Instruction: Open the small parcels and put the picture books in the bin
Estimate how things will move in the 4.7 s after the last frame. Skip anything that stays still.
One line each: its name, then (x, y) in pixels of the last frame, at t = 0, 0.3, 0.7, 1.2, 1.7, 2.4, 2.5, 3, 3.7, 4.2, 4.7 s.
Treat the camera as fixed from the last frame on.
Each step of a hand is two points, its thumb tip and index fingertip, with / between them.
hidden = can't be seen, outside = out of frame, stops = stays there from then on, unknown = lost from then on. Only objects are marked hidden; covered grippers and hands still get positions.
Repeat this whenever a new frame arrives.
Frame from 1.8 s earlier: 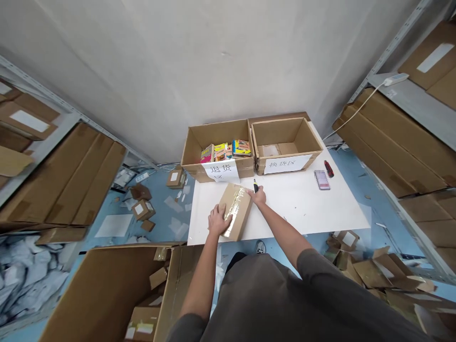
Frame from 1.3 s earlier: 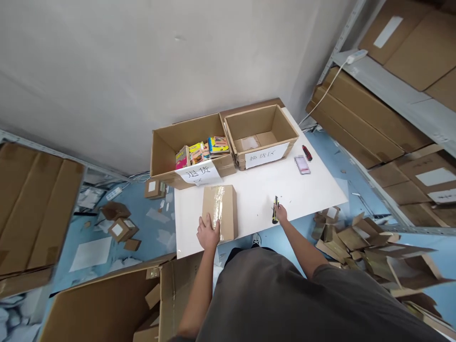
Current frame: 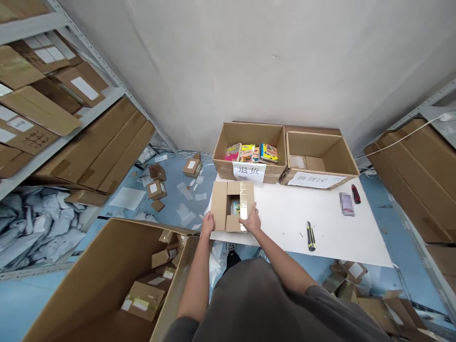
medium taped cardboard box: (233, 206) (242, 205) (240, 205) (233, 205) (234, 203) (231, 204) (230, 202) (216, 207) (220, 206) stops
turquoise picture book: (235, 207) (235, 207) (235, 207) (235, 207) (230, 206) (227, 208) (226, 205) (251, 195) (278, 212) stops
translucent white wrapping sheet: hidden hidden (230, 204) (230, 204) (231, 197) (233, 203) (232, 201) (228, 199) (269, 222) (264, 218) (262, 227)
left hand: (214, 212)/(215, 209) (228, 208)/(228, 201) (232, 220)/(231, 204) (226, 232)/(224, 220) (225, 229)/(223, 216) (223, 227)/(224, 226) (222, 228)/(223, 227) (218, 222)/(219, 219) (268, 223)/(269, 216) (266, 225)/(269, 219) (253, 218)/(256, 215)
right hand: (241, 218)/(255, 202) (263, 213)/(260, 213) (259, 217)/(255, 220) (257, 206)/(259, 202) (233, 207)/(238, 203) (233, 211)/(234, 206) (232, 210)/(232, 205) (254, 200)/(259, 196) (282, 215)/(284, 213) (274, 226)/(273, 221) unknown

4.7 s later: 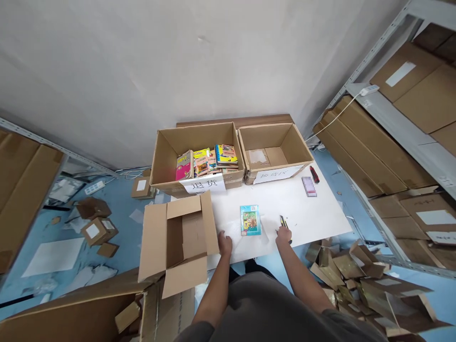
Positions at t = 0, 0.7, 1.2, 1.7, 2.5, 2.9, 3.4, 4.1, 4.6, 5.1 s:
turquoise picture book: (250, 220) (252, 219) (249, 213) (240, 212) (234, 215) (232, 214) (245, 208) (238, 201) (204, 176) (183, 167)
left hand: (227, 236)/(229, 231) (250, 228)/(246, 224) (245, 233)/(238, 218) (238, 240)/(230, 221) (215, 239)/(211, 218) (225, 248)/(219, 217) (237, 239)/(227, 215) (234, 233)/(227, 211) (181, 194)/(178, 180) (164, 179)/(159, 170)

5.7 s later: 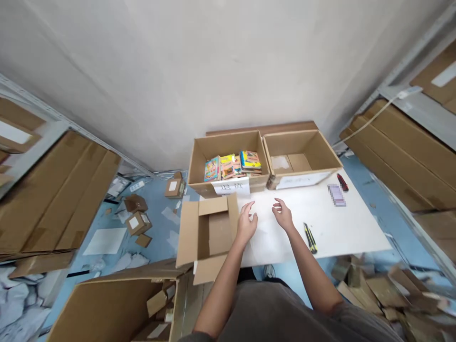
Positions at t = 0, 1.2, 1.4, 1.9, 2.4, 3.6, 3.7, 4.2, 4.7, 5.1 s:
medium taped cardboard box: (211, 235) (211, 235) (214, 236) (220, 231) (227, 230) outside outside outside outside outside
translucent white wrapping sheet: (262, 233) (263, 232) (240, 227) (207, 232) (220, 239) outside outside outside hidden hidden
left hand: (255, 216)/(255, 203) (251, 271)/(252, 260) (217, 271)/(217, 259) (212, 270)/(206, 259) (209, 264)/(212, 263) outside outside outside outside (378, 292)/(379, 275)
right hand: (273, 209)/(275, 200) (267, 239)/(267, 234) (245, 240)/(246, 239) (221, 252)/(216, 242) (239, 258)/(236, 257) outside outside outside outside outside

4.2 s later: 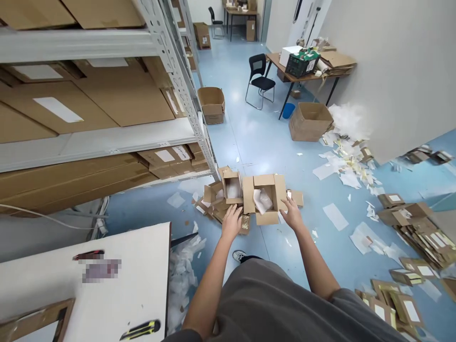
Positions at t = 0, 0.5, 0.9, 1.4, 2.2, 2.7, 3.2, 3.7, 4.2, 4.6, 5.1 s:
medium taped cardboard box: (264, 198) (263, 237) (263, 237) hidden hidden hidden hidden hidden hidden hidden hidden
left hand: (239, 217)/(243, 208) (212, 239)/(209, 228) outside outside unknown
right hand: (281, 209)/(280, 201) (252, 208)/(249, 198) (182, 262)/(170, 253) outside unknown

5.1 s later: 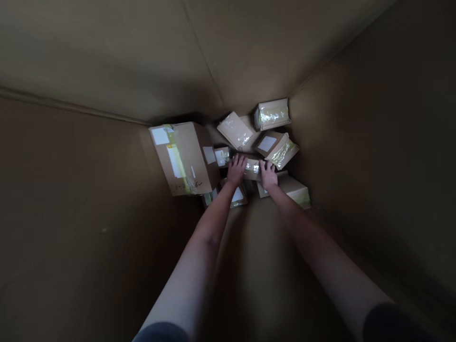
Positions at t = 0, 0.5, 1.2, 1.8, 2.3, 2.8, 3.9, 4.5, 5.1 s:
small parcel with shiny tape: (252, 168) (255, 209) hidden outside outside outside outside outside outside
left hand: (243, 170)/(247, 158) (234, 229)/(251, 187) unknown
right hand: (260, 179)/(260, 161) (284, 227)/(275, 185) unknown

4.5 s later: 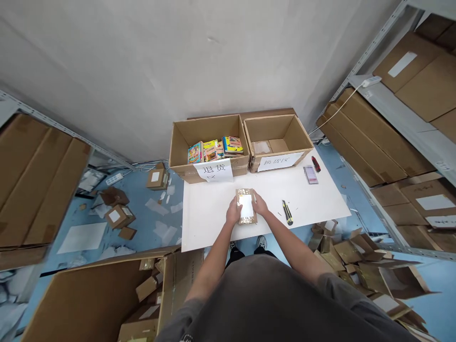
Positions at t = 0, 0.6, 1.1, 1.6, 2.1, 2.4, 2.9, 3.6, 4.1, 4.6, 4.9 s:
yellow and black utility knife: (287, 213) (287, 213) (287, 213) (287, 213) (286, 211) (285, 210) (280, 207) (246, 198) (245, 203) stops
left hand: (240, 207)/(235, 197) (242, 206)/(237, 195) (245, 217)/(243, 202) (243, 209)/(234, 197) (238, 225)/(239, 199) (241, 222)/(237, 197) (244, 223)/(239, 198) (247, 223)/(241, 199) stops
right hand: (253, 202)/(253, 191) (256, 199)/(255, 192) (259, 216)/(256, 201) (251, 203)/(250, 193) (278, 211)/(280, 201) (288, 215)/(289, 208) (281, 211)/(283, 203) (245, 207)/(245, 193) (244, 208)/(247, 197) (243, 210)/(246, 195) (247, 216)/(248, 199)

